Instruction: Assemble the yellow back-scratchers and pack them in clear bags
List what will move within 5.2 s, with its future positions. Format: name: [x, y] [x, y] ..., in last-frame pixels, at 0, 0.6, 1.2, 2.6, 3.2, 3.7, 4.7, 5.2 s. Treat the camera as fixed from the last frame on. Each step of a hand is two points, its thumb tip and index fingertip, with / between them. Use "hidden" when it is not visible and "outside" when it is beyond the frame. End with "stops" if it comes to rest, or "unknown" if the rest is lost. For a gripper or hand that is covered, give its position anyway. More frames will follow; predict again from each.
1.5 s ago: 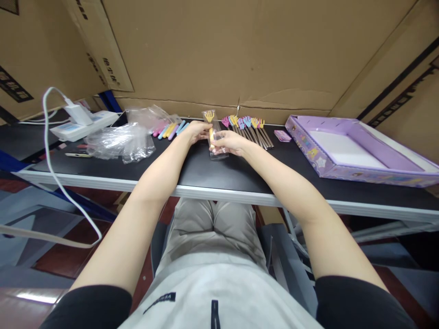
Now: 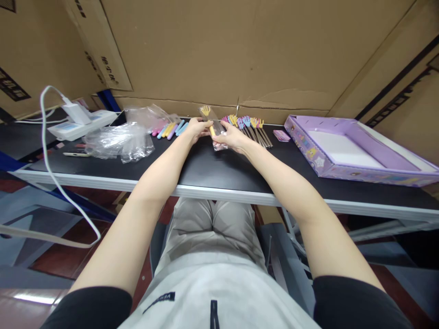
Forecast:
yellow back-scratcher in clear bag: [212, 128] [205, 109] [209, 110] [329, 132] [326, 138] [318, 141] [313, 138] [312, 139]
left hand: [213, 123]/[209, 118] [218, 117]/[201, 102] [219, 111]/[205, 102] [220, 129]/[221, 121] [222, 130]/[223, 123] [222, 131]/[224, 124] [222, 133]/[226, 129] [222, 133]/[227, 130]
right hand: [210, 139]/[214, 123] [216, 136]/[212, 119] [223, 129]/[216, 112] [331, 135]/[329, 132] [330, 147]/[322, 141] [327, 155]/[319, 148] [301, 149]/[301, 145] [319, 149]/[313, 153]

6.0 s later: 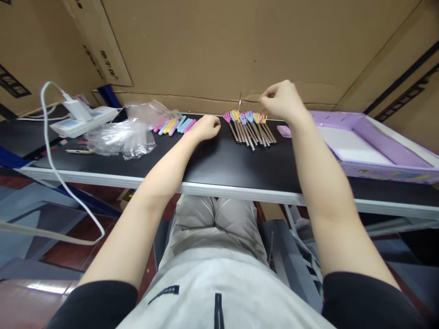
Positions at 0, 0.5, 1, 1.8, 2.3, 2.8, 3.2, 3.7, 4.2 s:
yellow-claw telescopic back-scratcher: [254, 128] hidden hidden hidden hidden [253, 131] [254, 130] [259, 110] [260, 108]
yellow handle grip: [195, 129] [195, 129] [195, 129] [197, 127] [200, 126] [202, 124] [206, 115] [211, 121] [218, 127]
left hand: [215, 128]/[220, 131] [212, 127]/[216, 127] [196, 123]/[191, 121] [198, 130]/[194, 129] [197, 129]/[196, 131] [203, 128]/[199, 125] [202, 121]/[202, 118] [206, 127]/[213, 120] [219, 133]/[219, 129]
right hand: [264, 103]/[258, 105] [243, 126]/[241, 128] [251, 119]/[249, 122] [249, 126]/[246, 130] [246, 132]/[243, 131] [243, 133]/[244, 130] [239, 131]/[240, 131] [238, 119]/[240, 120] [237, 101]/[244, 113]

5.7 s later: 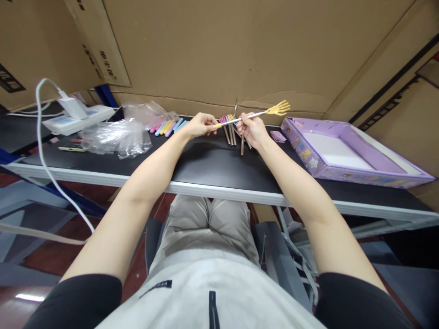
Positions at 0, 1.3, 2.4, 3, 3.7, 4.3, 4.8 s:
yellow-claw telescopic back-scratcher: [255, 114] [240, 126] [247, 125] [245, 130] [241, 124] [232, 129] [221, 124]
yellow handle grip: [214, 126] [209, 125] [214, 123] [217, 128] [213, 122] [186, 123] [185, 115]
left hand: [225, 130]/[217, 128] [211, 130]/[211, 128] [216, 127]/[212, 128] [220, 130]/[217, 132] [216, 125]/[215, 125] [215, 132]/[215, 134] [207, 124]/[209, 127]
right hand: [231, 106]/[243, 116] [237, 129]/[235, 128] [246, 125]/[248, 128] [239, 129]/[241, 129] [234, 125]/[231, 129] [224, 130]/[222, 135] [229, 128]/[230, 129]

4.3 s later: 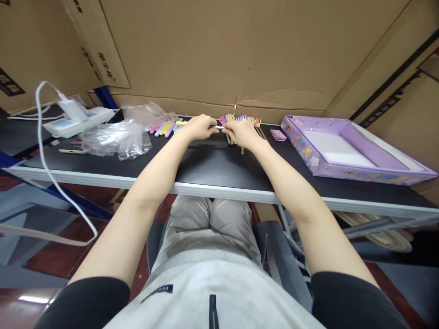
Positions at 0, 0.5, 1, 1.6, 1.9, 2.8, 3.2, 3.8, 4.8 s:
yellow-claw telescopic back-scratcher: [232, 128] [221, 123] [225, 118] [229, 116] [234, 113] [227, 109] [231, 110] [239, 108] [239, 114]
yellow handle grip: [185, 123] [184, 115] [183, 115] [186, 121] [182, 119] [124, 109] [152, 109] [186, 109] [211, 117]
left hand: [215, 132]/[215, 133] [206, 124]/[209, 126] [208, 121]/[212, 122] [210, 123]/[213, 124] [206, 120]/[208, 122] [158, 112]/[158, 111] unknown
right hand: [224, 130]/[222, 134] [229, 128]/[230, 129] [226, 116]/[237, 119] [229, 107]/[235, 116] [240, 106]/[246, 111] [280, 103]/[286, 110] [292, 107]/[294, 110] [266, 98]/[272, 108] [245, 98]/[249, 112]

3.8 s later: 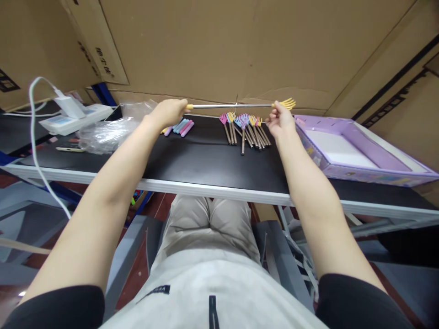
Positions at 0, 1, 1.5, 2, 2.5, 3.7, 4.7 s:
yellow-claw telescopic back-scratcher: [240, 106] [240, 113] [242, 111] [239, 106] [238, 106] [249, 102] [237, 105]
yellow handle grip: [186, 107] [212, 116] [212, 113] [171, 108] [156, 105] [201, 108] [158, 109]
left hand: [187, 111]/[187, 112] [212, 120]/[211, 118] [211, 118]/[209, 117] [171, 112]/[171, 112] [154, 109]/[155, 109] [204, 112]/[198, 112] [164, 109]/[159, 111]
right hand: [268, 96]/[274, 106] [247, 96]/[250, 111] [260, 83]/[253, 106] [292, 93]/[286, 102] [308, 102]/[302, 105] [280, 78]/[271, 96] [294, 94]/[290, 97]

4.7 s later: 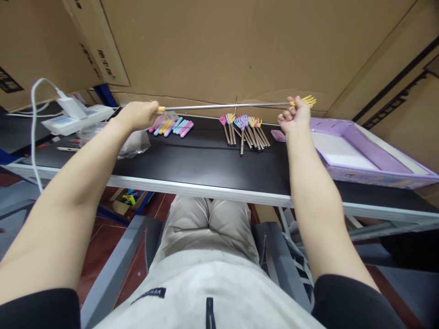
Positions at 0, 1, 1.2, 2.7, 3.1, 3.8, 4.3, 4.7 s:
yellow-claw telescopic back-scratcher: [237, 105] [240, 111] [240, 111] [235, 121] [234, 119] [220, 116] [207, 118] [207, 122]
yellow handle grip: [158, 109] [210, 112] [210, 113] [207, 126] [207, 126] [202, 125] [195, 126] [203, 133]
left hand: [164, 109]/[159, 111] [212, 116]/[209, 115] [210, 117]/[209, 116] [209, 131]/[205, 133] [209, 130]/[205, 133] [201, 128]/[201, 130] [196, 131]/[195, 132] [201, 136]/[203, 128]
right hand: [294, 95]/[289, 98] [251, 87]/[243, 106] [249, 93]/[244, 108] [235, 107]/[236, 119] [238, 110]/[240, 116] [235, 138]/[225, 133] [233, 140]/[222, 136] [233, 140]/[221, 137]

